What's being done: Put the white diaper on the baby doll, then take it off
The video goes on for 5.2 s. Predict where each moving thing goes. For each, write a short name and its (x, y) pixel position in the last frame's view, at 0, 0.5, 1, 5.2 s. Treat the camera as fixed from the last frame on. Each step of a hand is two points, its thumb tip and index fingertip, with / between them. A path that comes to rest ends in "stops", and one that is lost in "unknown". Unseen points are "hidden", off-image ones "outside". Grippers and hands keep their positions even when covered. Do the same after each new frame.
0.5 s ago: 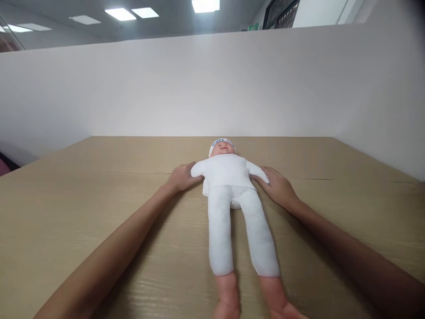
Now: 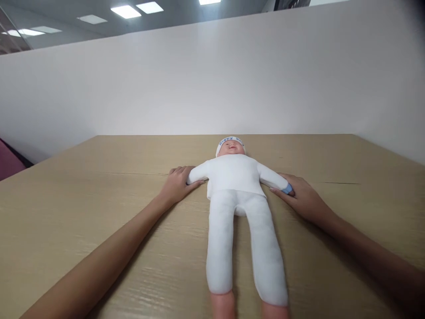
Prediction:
baby doll in white outfit: (237, 189) (240, 197) (251, 210) (251, 210)
left hand: (203, 182)/(197, 171) (190, 185)/(186, 171) (177, 192)/(177, 179) unknown
right hand: (273, 188)/(270, 180) (283, 189)/(286, 177) (296, 203)/(293, 187) unknown

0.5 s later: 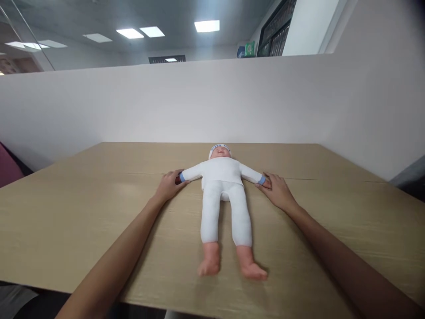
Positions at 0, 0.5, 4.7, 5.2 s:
left hand: (188, 181)/(185, 171) (178, 186)/(177, 177) unknown
right hand: (259, 184)/(263, 175) (268, 193)/(267, 182) outside outside/(225, 289)

